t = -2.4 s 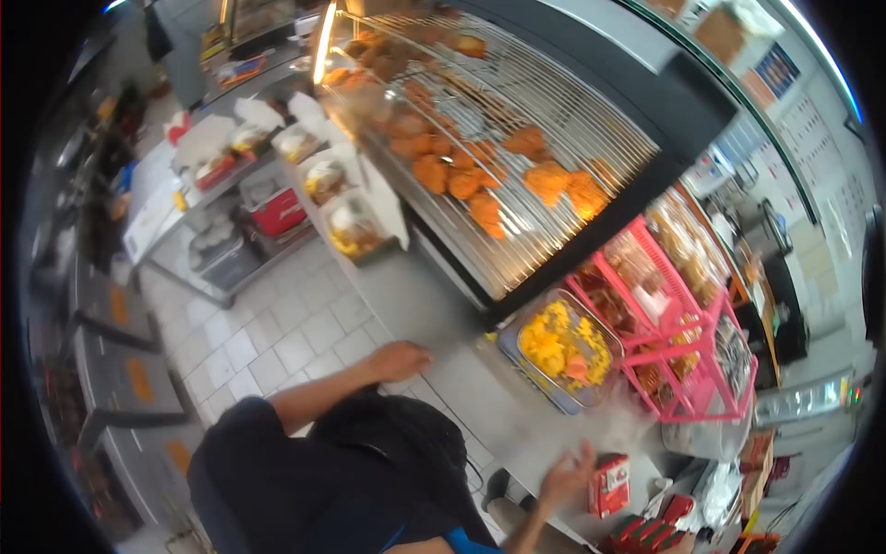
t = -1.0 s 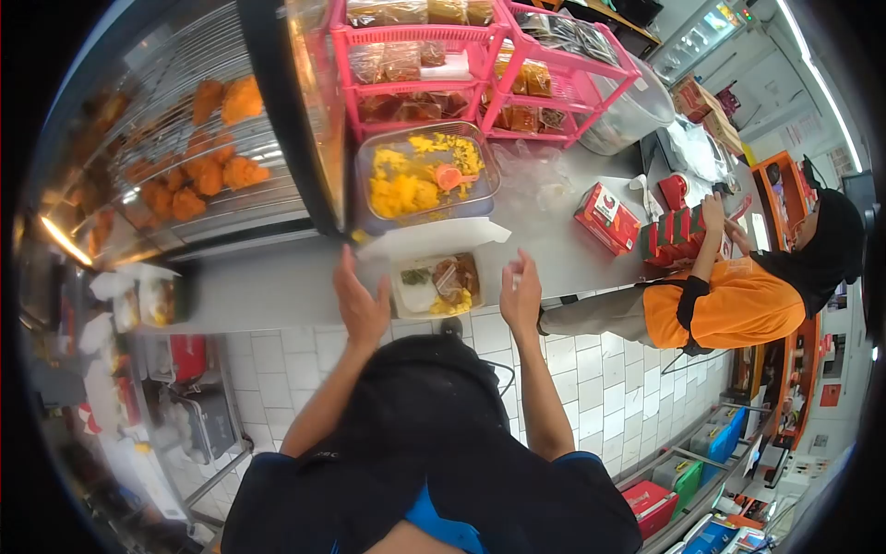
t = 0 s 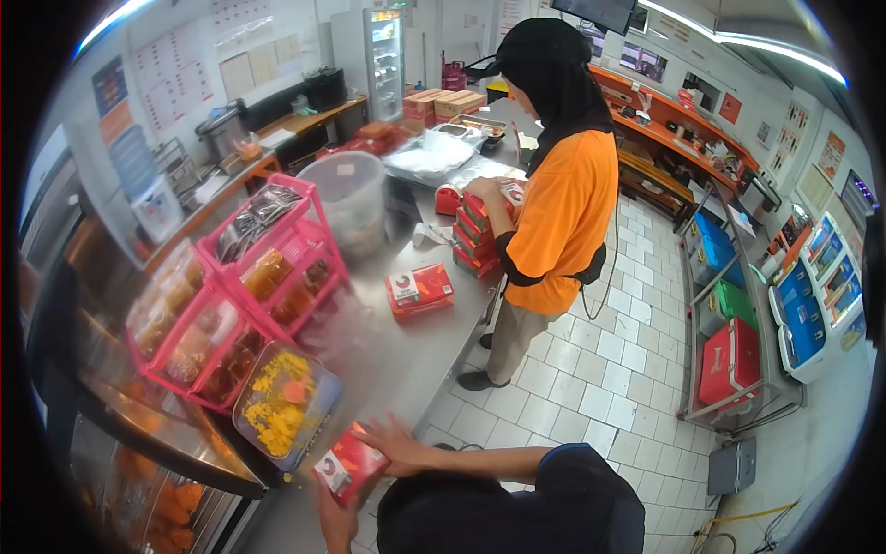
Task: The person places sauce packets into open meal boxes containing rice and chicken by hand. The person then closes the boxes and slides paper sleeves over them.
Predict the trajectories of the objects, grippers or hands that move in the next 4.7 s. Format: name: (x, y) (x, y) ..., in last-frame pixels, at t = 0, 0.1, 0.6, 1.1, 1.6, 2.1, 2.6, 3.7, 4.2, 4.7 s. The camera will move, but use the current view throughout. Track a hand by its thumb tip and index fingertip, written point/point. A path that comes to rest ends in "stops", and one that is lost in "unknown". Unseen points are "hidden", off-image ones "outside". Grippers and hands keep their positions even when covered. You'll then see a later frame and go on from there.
red paper meal box with rice and chicken: (350, 467) (351, 467) (353, 451) (352, 449) (380, 407) (416, 323) (432, 303) stops
red paper meal box with rice and chicken: outside outside outside outside outside outside outside (318, 497) (324, 497) (303, 495)
sliding glass door of the food warmer: (145, 552) (145, 552) (145, 552) (145, 552) (145, 552) (145, 552) (145, 552) hidden (130, 497) (147, 510)
left hand: (351, 492)/(323, 476) (366, 496)/(327, 477) (360, 481)/(343, 452) (372, 468)/(355, 446) (382, 431)/(363, 407) outside outside unknown
right hand: (372, 469)/(355, 429) (377, 475)/(357, 433) (382, 463)/(353, 441) (382, 454)/(357, 442) (412, 408)/(388, 401) (377, 405)/(369, 397) outside (356, 479)/(356, 470) (357, 468)/(357, 457) (320, 448)/(307, 431)

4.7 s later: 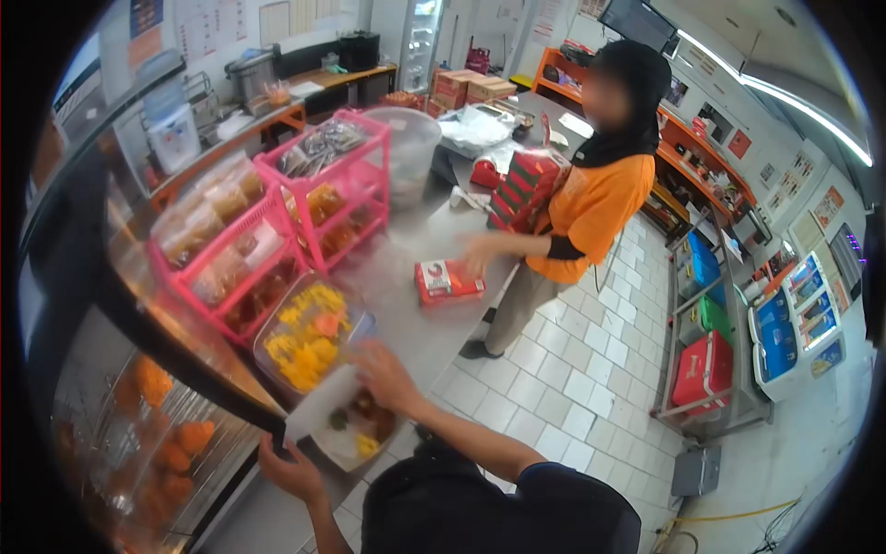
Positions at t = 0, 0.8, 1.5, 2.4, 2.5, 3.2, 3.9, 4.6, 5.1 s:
red paper meal box with rice and chicken: (353, 424) (355, 434) (351, 432) (358, 421) (369, 423) (428, 308) stops
red paper meal box with rice and chicken: outside outside outside outside outside outside outside (271, 551) (320, 491)
left hand: (287, 444)/(264, 436) (343, 456)/(311, 449) (346, 453)/(319, 435) (374, 454)/(353, 422) (389, 450)/(364, 418) outside outside outside (284, 505)/(266, 499)
right hand: (366, 377)/(358, 357) (383, 422)/(371, 395) (373, 429)/(359, 393) (390, 434)/(362, 417) (402, 435)/(376, 421) (427, 329)/(421, 305) outside (288, 536)/(285, 523) (356, 443)/(361, 421)

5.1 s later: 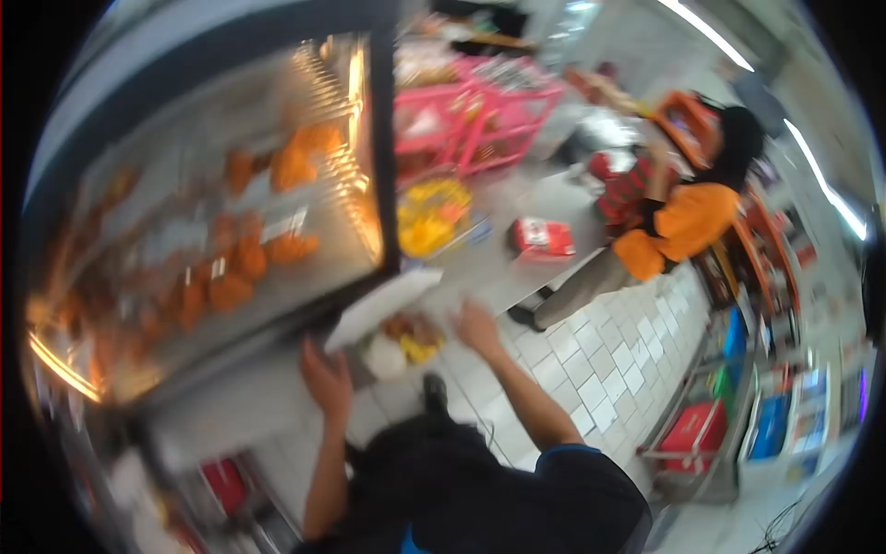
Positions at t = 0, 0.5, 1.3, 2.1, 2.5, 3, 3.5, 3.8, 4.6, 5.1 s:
red paper meal box with rice and chicken: (397, 343) (406, 336) (408, 338) (449, 306) (528, 239) stops
red paper meal box with rice and chicken: (152, 497) (152, 497) (152, 497) (152, 497) (152, 497) (152, 497) (162, 463) (224, 414) (283, 382) (283, 383)
left hand: (343, 350)/(323, 339) (383, 365)/(374, 332) (415, 370)/(379, 325) (446, 338)/(437, 301) (345, 446)/(338, 444) (304, 537)/(303, 536) (244, 539)/(245, 538) (204, 428)/(197, 419) (271, 407)/(256, 382) (262, 402)/(250, 370)
right hand: (444, 316)/(456, 299) (443, 326)/(438, 304) (430, 360)/(426, 310) (471, 322)/(456, 301) (542, 246)/(534, 231) (187, 484)/(185, 474) (173, 438)/(170, 428) (266, 383)/(260, 372) (322, 373)/(316, 347) (320, 355)/(297, 329)

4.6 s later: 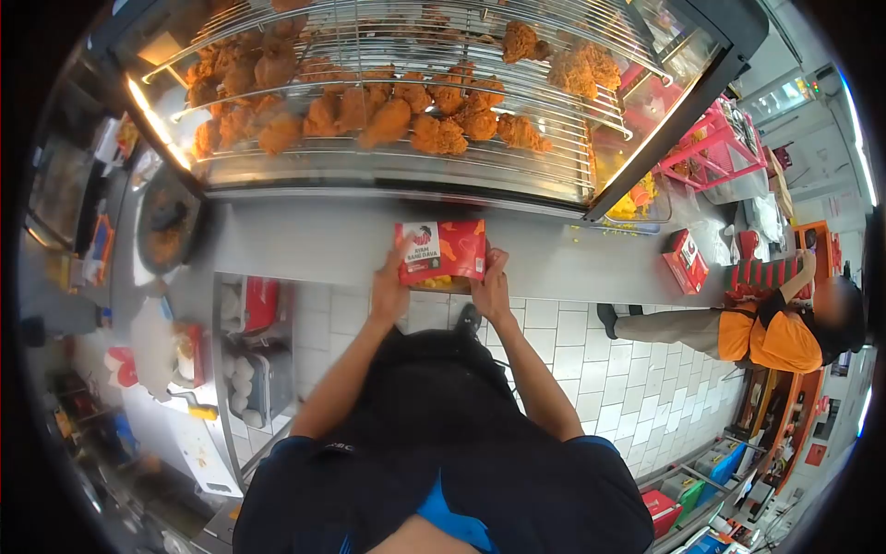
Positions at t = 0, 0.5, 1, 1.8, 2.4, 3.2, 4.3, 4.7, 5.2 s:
red paper meal box with rice and chicken: (440, 253) (446, 255) (444, 260) (546, 278) (704, 255) hidden (688, 261) stops
red paper meal box with rice and chicken: (188, 353) (188, 353) (188, 353) (188, 353) (188, 353) (188, 353) (508, 262) (542, 265) (530, 257)
left hand: (403, 268)/(405, 238) (400, 260)/(410, 224) (444, 295)/(447, 247) (537, 305)/(557, 273) (509, 321)/(506, 305) (208, 406)/(208, 408) (470, 251)/(458, 247) (506, 235)/(511, 211) (498, 268)/(505, 241)
right hand: (476, 264)/(486, 239) (487, 248)/(483, 213) (459, 288)/(468, 242) (551, 311)/(559, 280) (701, 283)/(717, 271) (248, 351)/(244, 340) (542, 287)/(547, 279) (585, 255)/(600, 239) (555, 274)/(572, 245)

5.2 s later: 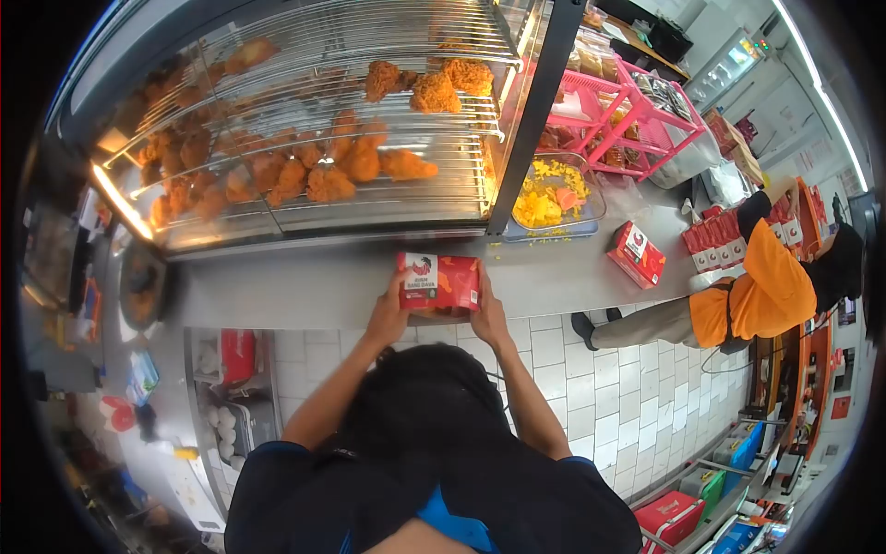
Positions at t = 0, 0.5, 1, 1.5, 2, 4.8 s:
red paper meal box with rice and chicken: (439, 283) (434, 292) (441, 286) (466, 295) (675, 255) hidden
left hand: (406, 297)/(408, 271) (422, 322)/(411, 276) (434, 308)/(448, 280) (462, 325)/(470, 284) (653, 272)/(675, 249) unknown
right hand: (472, 295)/(482, 262) (453, 317)/(470, 273) (467, 314)/(455, 282) (479, 324)/(480, 299) (646, 336)/(647, 332) unknown

